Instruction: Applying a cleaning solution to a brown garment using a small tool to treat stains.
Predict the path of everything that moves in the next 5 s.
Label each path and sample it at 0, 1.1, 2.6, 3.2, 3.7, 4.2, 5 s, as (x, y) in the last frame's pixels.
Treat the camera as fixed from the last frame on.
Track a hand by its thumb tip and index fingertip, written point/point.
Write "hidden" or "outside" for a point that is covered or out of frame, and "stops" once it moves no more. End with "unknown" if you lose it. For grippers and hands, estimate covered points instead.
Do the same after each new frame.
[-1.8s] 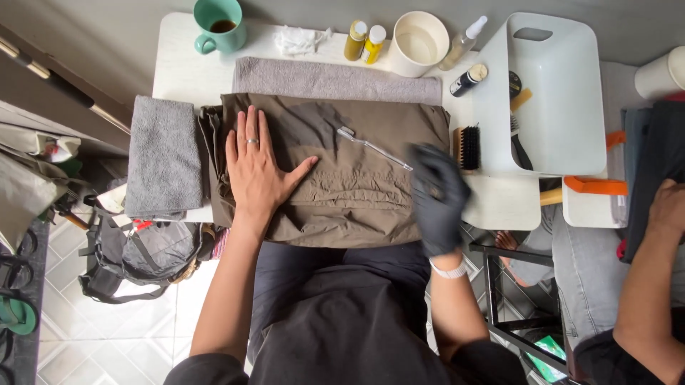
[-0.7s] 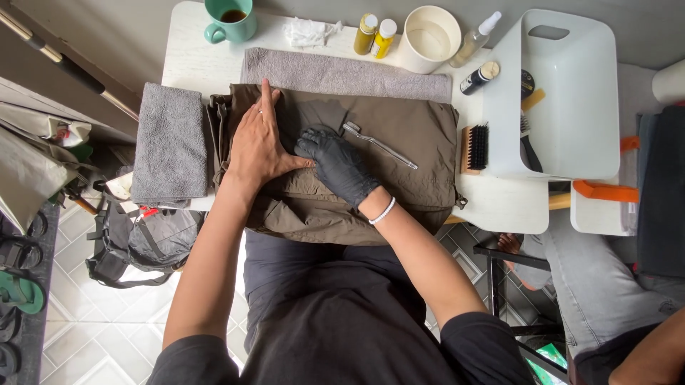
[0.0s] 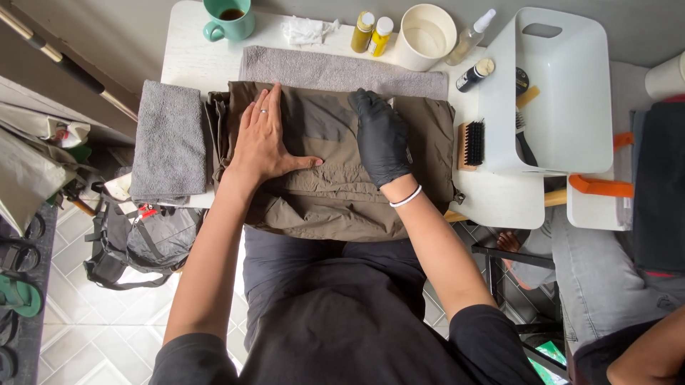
round black sponge pad: hidden (352, 149) (343, 132) (319, 116) (335, 136) (305, 115) (348, 148)
left hand: (322, 170)/(277, 84) (327, 169)/(293, 74) (323, 172)/(275, 83) (324, 172)/(273, 81) (322, 171)/(271, 83) (325, 171)/(264, 82) (326, 172)/(278, 88)
right hand: (360, 110)/(359, 91) (354, 160)/(330, 157) (318, 157)/(319, 136) (311, 146)/(302, 139) (342, 152)/(329, 161) (295, 137)/(289, 126) (335, 167)/(329, 146)

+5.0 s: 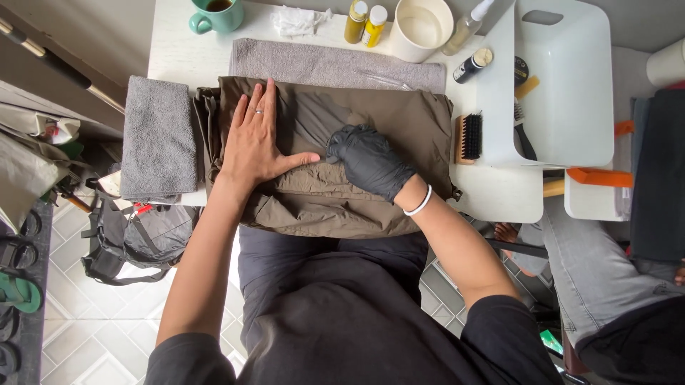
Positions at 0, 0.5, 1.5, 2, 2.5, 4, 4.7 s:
round black sponge pad: (345, 141) (308, 111) (320, 122) (307, 102) (344, 109) (376, 139) (367, 133)
left hand: (322, 167)/(270, 81) (317, 166)/(263, 82) (320, 166)/(260, 79) (325, 167)/(261, 79) (321, 167)/(263, 81) (323, 167)/(272, 83) (340, 170)/(320, 92)
right hand: (331, 161)/(325, 139) (296, 132)/(282, 111) (316, 149)/(302, 138) (295, 123)/(285, 99) (326, 126)/(321, 113) (360, 153)/(358, 130) (350, 156)/(344, 148)

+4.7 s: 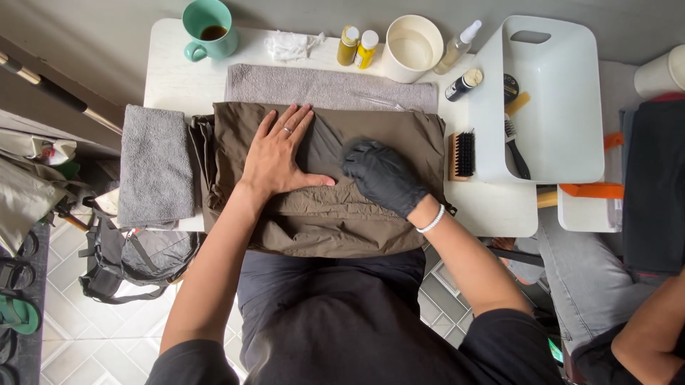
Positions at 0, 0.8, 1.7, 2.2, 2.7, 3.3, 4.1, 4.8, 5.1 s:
round black sponge pad: (360, 151) (387, 163) (483, 207) stops
clear toothbrush: (379, 102) (379, 102) (379, 102) (373, 98) (381, 90) (410, 122) (418, 53) (339, 109) (283, 132)
left hand: (334, 190)/(312, 113) (336, 190)/(301, 105) (289, 170)/(257, 139) (289, 168)/(257, 138) (284, 168)/(255, 138) (284, 170)/(255, 141) (285, 170)/(257, 140) (262, 166)/(226, 146) (232, 172)/(218, 155)
right hand: (344, 173)/(337, 165) (377, 177)/(368, 170) (427, 171)/(431, 164) (366, 108)/(365, 101) (374, 75)/(378, 81) (418, 137)/(418, 114) (425, 65)/(422, 62) (337, 113)/(329, 101) (283, 133)/(267, 123)

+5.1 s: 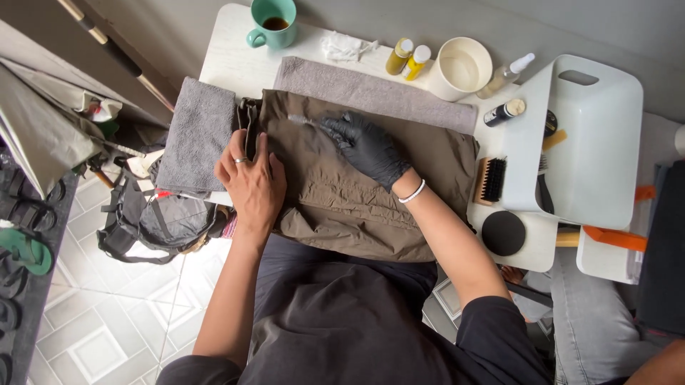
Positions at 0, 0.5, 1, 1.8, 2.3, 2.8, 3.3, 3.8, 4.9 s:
clear toothbrush: (325, 127) (310, 132) (313, 136) (321, 128) (322, 141) (329, 145) (334, 135) (331, 128) (318, 121)
left hand: (272, 157)/(263, 139) (260, 162)/(255, 136) (300, 161)/(261, 137) (303, 165)/(260, 133) stops
right hand: (328, 128)/(315, 116) (318, 135)/(306, 130) (319, 135)/(307, 135) (327, 134)/(318, 136) (332, 147)/(326, 148) (337, 151)/(331, 148) (342, 140)/(335, 140) (337, 133)/(331, 133) (325, 125)/(318, 124)

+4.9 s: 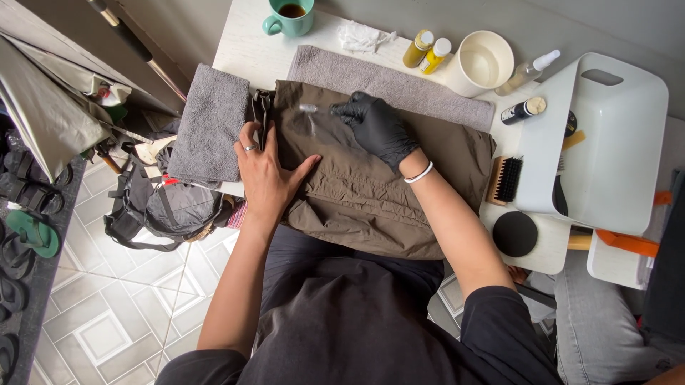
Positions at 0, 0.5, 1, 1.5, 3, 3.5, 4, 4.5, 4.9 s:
clear toothbrush: (334, 112) (320, 122) (320, 117) (338, 103) (338, 117) (492, 71) (489, 69) (405, 91) (339, 108)
left hand: (317, 159)/(273, 124) (318, 159)/(273, 124) (318, 159)/(272, 124) (317, 158)/(273, 123) (324, 154)/(279, 112) (330, 152)/(282, 118) (331, 151)/(284, 116) (328, 155)/(286, 108) (330, 155)/(283, 104)
right hand: (340, 117)/(333, 116) (323, 126)/(316, 124) (323, 121)/(318, 122) (345, 109)/(339, 112) (340, 122)/(331, 120) (502, 81)/(493, 73) (496, 76)/(490, 71) (415, 97)/(401, 85) (342, 109)/(336, 108)

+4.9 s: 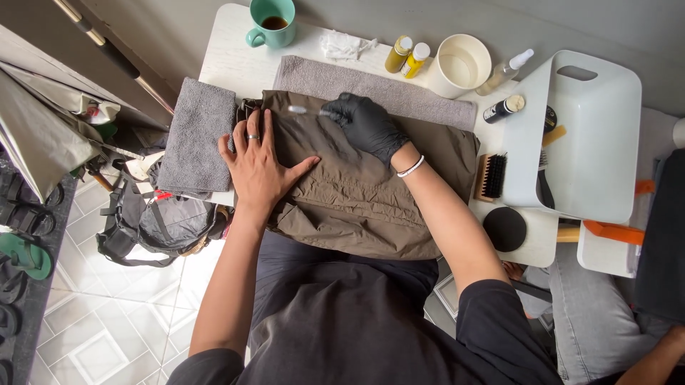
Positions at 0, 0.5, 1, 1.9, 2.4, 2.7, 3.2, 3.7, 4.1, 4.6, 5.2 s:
clear toothbrush: (324, 113) (319, 117) (324, 104) (339, 113) (334, 111) (328, 118) (336, 116) (342, 112) (342, 108) (330, 113) (318, 112)
left hand: (317, 159)/(268, 112) (318, 161)/(266, 110) (318, 161)/(266, 110) (316, 159)/(272, 115) (320, 158)/(275, 104) (320, 159)/(275, 101) stops
right hand: (327, 114)/(321, 113) (320, 114)/(315, 114) (331, 103)/(327, 111) (342, 113)/(338, 114) (338, 111)/(333, 111) (332, 118)/(327, 115) (341, 118)/(337, 117) (345, 113)/(341, 113) (348, 109)/(341, 107) (341, 117)/(328, 115) (328, 120)/(316, 116)

